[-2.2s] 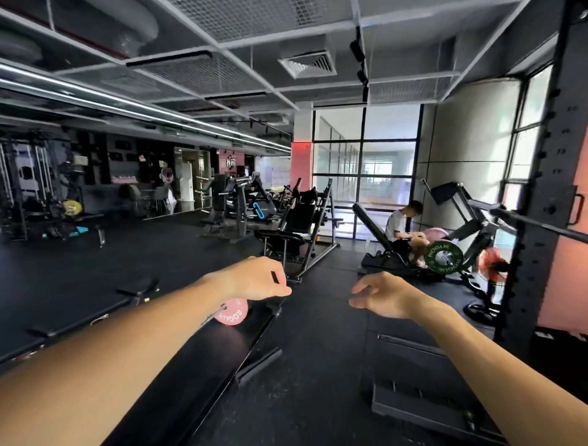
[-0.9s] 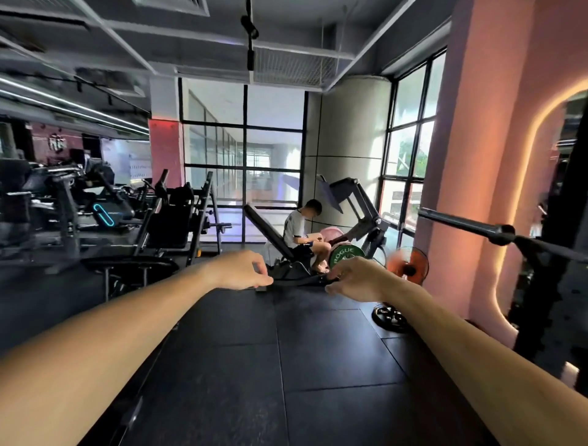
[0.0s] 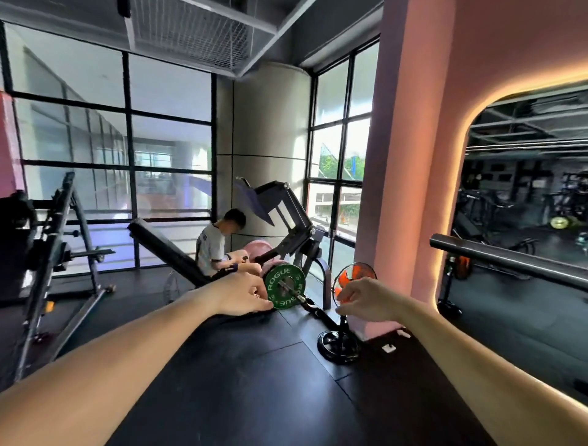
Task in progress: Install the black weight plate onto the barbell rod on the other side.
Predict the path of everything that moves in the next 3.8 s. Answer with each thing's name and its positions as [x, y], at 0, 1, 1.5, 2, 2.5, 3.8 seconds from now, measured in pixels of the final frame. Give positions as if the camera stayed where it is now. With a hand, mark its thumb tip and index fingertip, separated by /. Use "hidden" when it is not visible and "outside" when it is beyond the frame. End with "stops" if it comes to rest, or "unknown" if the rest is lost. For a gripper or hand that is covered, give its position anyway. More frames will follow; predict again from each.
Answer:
left hand: [273, 305]/[266, 304] [328, 228]/[326, 227] [394, 235]/[393, 235] [473, 239]/[472, 240] [549, 257]/[549, 257] outside
right hand: [333, 311]/[336, 303] [348, 234]/[352, 234] [409, 239]/[414, 240] [485, 248]/[489, 248] [547, 267]/[553, 268] outside

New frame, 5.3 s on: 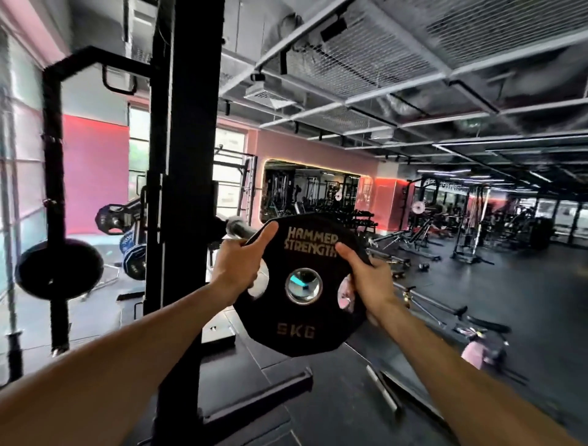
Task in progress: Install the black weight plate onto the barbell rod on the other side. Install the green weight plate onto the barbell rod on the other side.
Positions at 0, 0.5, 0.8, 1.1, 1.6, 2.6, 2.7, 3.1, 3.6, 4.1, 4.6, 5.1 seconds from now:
black Hammer Strength 5 kg plate: [304, 285] [305, 275] [301, 273] [291, 267] [276, 261] [249, 246] [247, 244] [240, 241] [238, 237] [237, 234] [236, 227] [236, 227]
left hand: [280, 226]/[256, 257] [295, 224]/[264, 258] [299, 228]/[265, 257] [295, 226]/[264, 259] [275, 233]/[263, 253] [247, 217]/[235, 237] [244, 215]/[233, 234] [236, 212]/[228, 229] [228, 209]/[222, 225] [219, 217]/[206, 211] [171, 246]/[163, 243] [21, 289]/outside
right hand: [334, 247]/[344, 283] [336, 241]/[340, 261] [333, 240]/[335, 260] [328, 239]/[331, 263] [311, 231]/[312, 246] [280, 218]/[283, 233] [277, 217]/[280, 232] [265, 213]/[267, 226] [255, 209]/[258, 219] [261, 215]/[264, 210] [236, 223]/[235, 219] [151, 265]/[154, 260]

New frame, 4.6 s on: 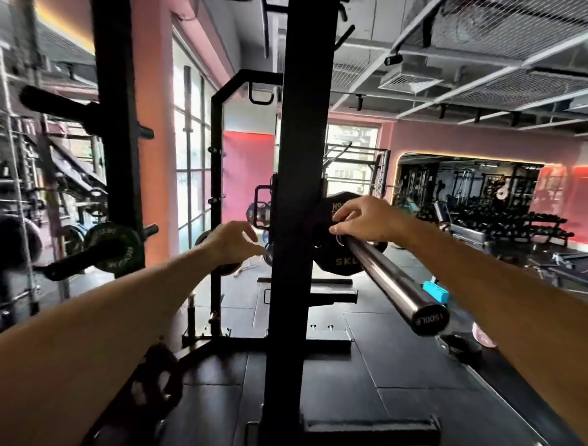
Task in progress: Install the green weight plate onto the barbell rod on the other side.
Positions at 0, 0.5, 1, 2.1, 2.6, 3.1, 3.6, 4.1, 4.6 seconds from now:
green Rogue plate: [113, 248] [113, 248] [113, 248] [111, 246] [57, 269] [95, 282] [323, 335] [442, 335] [436, 325]
left hand: [261, 251]/[252, 247] [134, 279]/[120, 277] [27, 258]/[13, 258] [101, 241]/[98, 235] [41, 258]/[41, 253] [85, 259]/[92, 252] [302, 302]/[299, 288] [412, 304]/[403, 296] [413, 306]/[405, 298]
right hand: [328, 231]/[330, 225] [232, 272]/[237, 266] [124, 258]/[132, 254] [127, 243]/[136, 234] [83, 267]/[92, 260] [122, 275]/[139, 271] [364, 335]/[379, 327] [484, 328]/[489, 314] [467, 317]/[472, 300]

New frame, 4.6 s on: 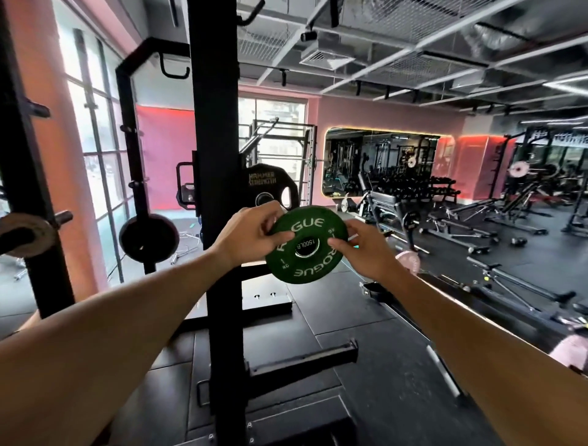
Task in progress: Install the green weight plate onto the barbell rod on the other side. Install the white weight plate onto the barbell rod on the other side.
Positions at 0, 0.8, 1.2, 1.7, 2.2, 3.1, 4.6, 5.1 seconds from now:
green Rogue plate: [306, 245] [278, 214] [270, 207] [268, 205] [265, 201] stops
small white Rogue plate: [22, 235] [22, 235] [22, 235] [22, 235] [22, 235] [22, 235] [22, 235] [15, 246]
left hand: [291, 234]/[282, 228] [263, 208]/[257, 203] [258, 201]/[248, 196] [256, 199]/[234, 170] [253, 196]/[231, 175] [147, 186]/[140, 185] outside outside
right hand: [329, 239]/[335, 229] [293, 209]/[299, 201] [283, 202]/[289, 195] [281, 201]/[288, 177] [278, 198]/[287, 177] [206, 175]/[206, 168] [34, 235]/[44, 223] [23, 236]/[30, 236]

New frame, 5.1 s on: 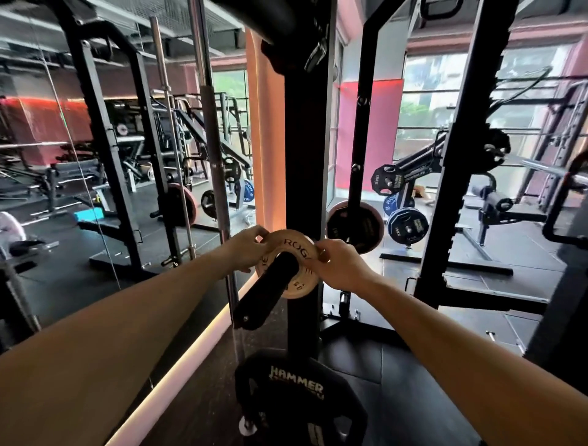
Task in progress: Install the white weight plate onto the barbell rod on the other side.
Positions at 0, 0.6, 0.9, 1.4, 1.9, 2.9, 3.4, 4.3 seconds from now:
small white Rogue plate: [288, 264] [285, 381] outside hidden hidden outside outside outside
left hand: [280, 236]/[271, 241] [250, 348]/[241, 355] outside unknown
right hand: [304, 260]/[310, 260] [324, 409]/[340, 408] unknown

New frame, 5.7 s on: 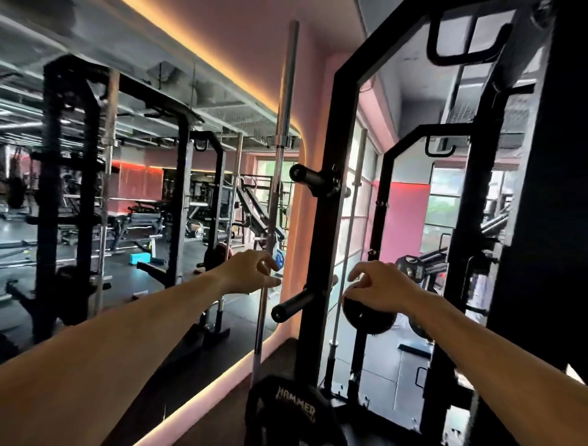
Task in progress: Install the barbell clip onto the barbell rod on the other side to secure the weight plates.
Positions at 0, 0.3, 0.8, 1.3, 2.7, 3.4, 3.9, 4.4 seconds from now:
black barbell clip: [326, 182] [326, 182] [326, 182] [313, 179] outside hidden outside outside
left hand: [281, 281]/[277, 272] [284, 247]/[283, 234] [313, 206]/[307, 186] [304, 198]/[299, 171] outside unknown
right hand: [345, 291]/[347, 282] [333, 246]/[338, 233] [326, 203]/[340, 177] [306, 197]/[322, 172] unknown

